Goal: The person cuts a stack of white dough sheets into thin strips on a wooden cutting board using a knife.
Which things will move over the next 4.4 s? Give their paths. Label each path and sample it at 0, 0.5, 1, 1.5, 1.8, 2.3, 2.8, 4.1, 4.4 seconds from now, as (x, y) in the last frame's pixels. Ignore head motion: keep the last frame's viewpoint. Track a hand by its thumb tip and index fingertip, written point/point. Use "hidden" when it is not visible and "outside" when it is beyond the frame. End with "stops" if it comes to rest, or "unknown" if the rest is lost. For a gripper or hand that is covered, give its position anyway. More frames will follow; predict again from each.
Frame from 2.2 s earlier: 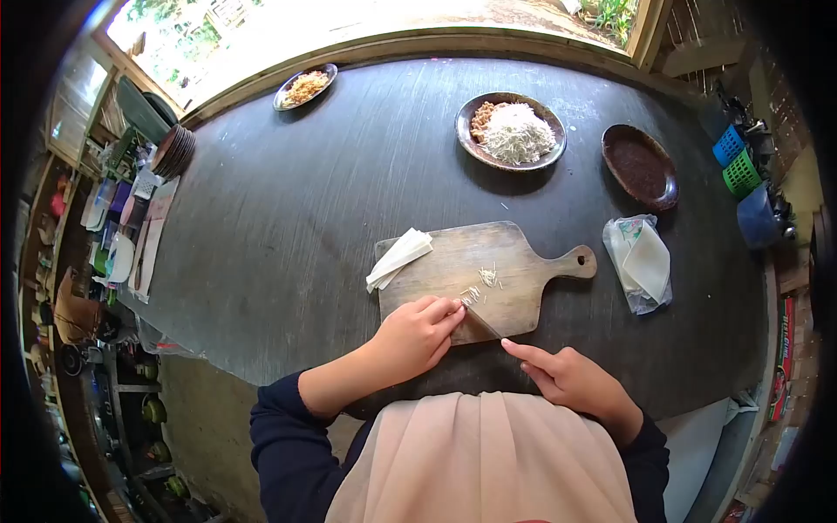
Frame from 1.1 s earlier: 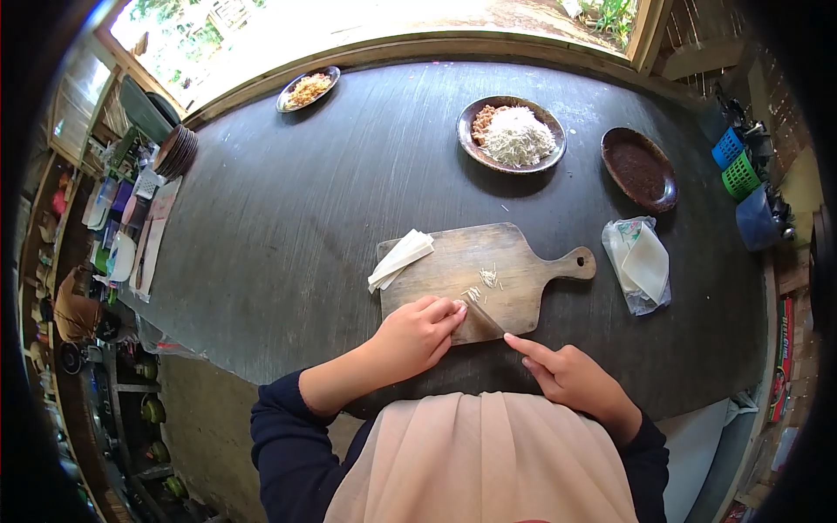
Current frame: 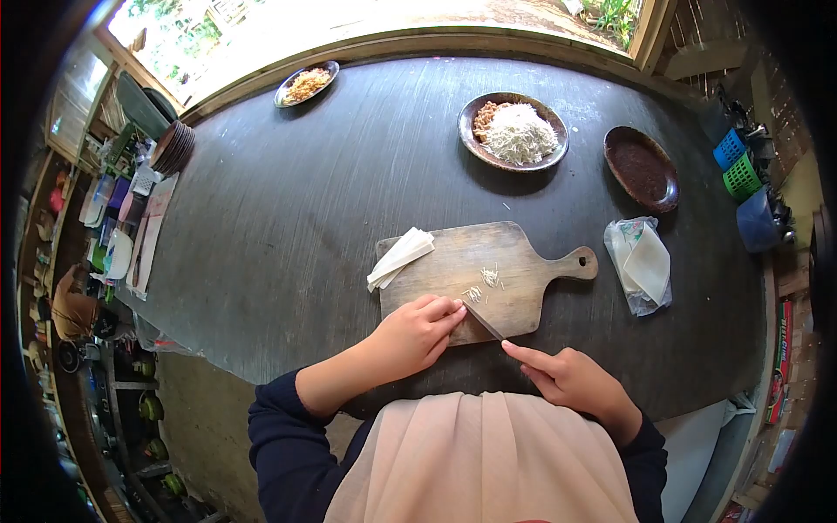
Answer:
kitchen knife: (496, 335) (496, 335) (496, 334) (491, 331) (497, 335) (506, 315) (511, 314) (509, 325) (527, 323)
small white dough strip: (462, 302) (462, 301) (461, 302) (460, 301) (463, 302) (464, 303) (464, 303) (470, 288) (479, 288)
left hand: (445, 336)/(465, 312) (447, 335)/(465, 312) (449, 334)/(465, 313) (450, 334)/(465, 314) (446, 336)/(468, 311) (445, 333)/(467, 310) (446, 331)/(467, 309) (465, 319)/(473, 296) (470, 315)/(478, 292)
right hand: (527, 375)/(505, 346) (526, 376)/(504, 346) (525, 375)/(504, 345) (519, 370)/(500, 342) (529, 376)/(508, 350) (530, 359)/(514, 326) (541, 355)/(524, 325) (537, 358)/(519, 329) (545, 354)/(533, 321)

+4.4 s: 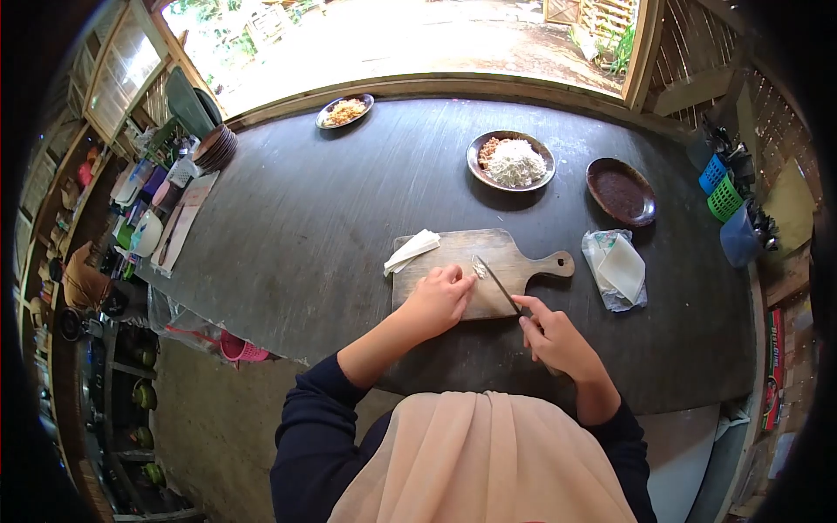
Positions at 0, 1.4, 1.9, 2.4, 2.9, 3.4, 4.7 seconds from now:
kitchen knife: (509, 299) (489, 308) (490, 308) (489, 309) (496, 313) (495, 310) (494, 307)
right hand: (523, 326)/(514, 299) (514, 345)/(502, 316) (516, 344)/(503, 319) (514, 345)/(501, 319) (521, 348)/(506, 322) (517, 346)/(504, 320) (516, 343)/(504, 314)

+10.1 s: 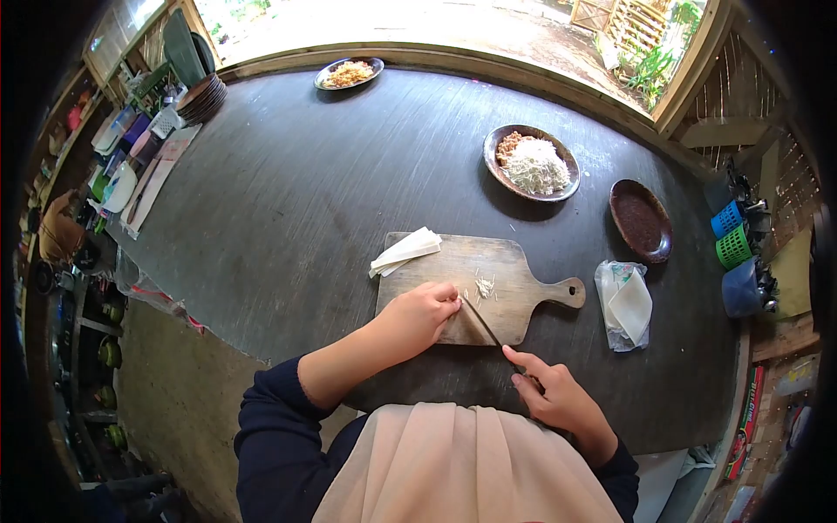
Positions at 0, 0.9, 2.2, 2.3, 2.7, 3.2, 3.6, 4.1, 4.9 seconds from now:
left hand: (450, 314)/(457, 308) (448, 319)/(457, 308) (456, 327)/(457, 309) (456, 328)/(457, 309) (458, 328)/(456, 309) (460, 331)/(456, 309) stops

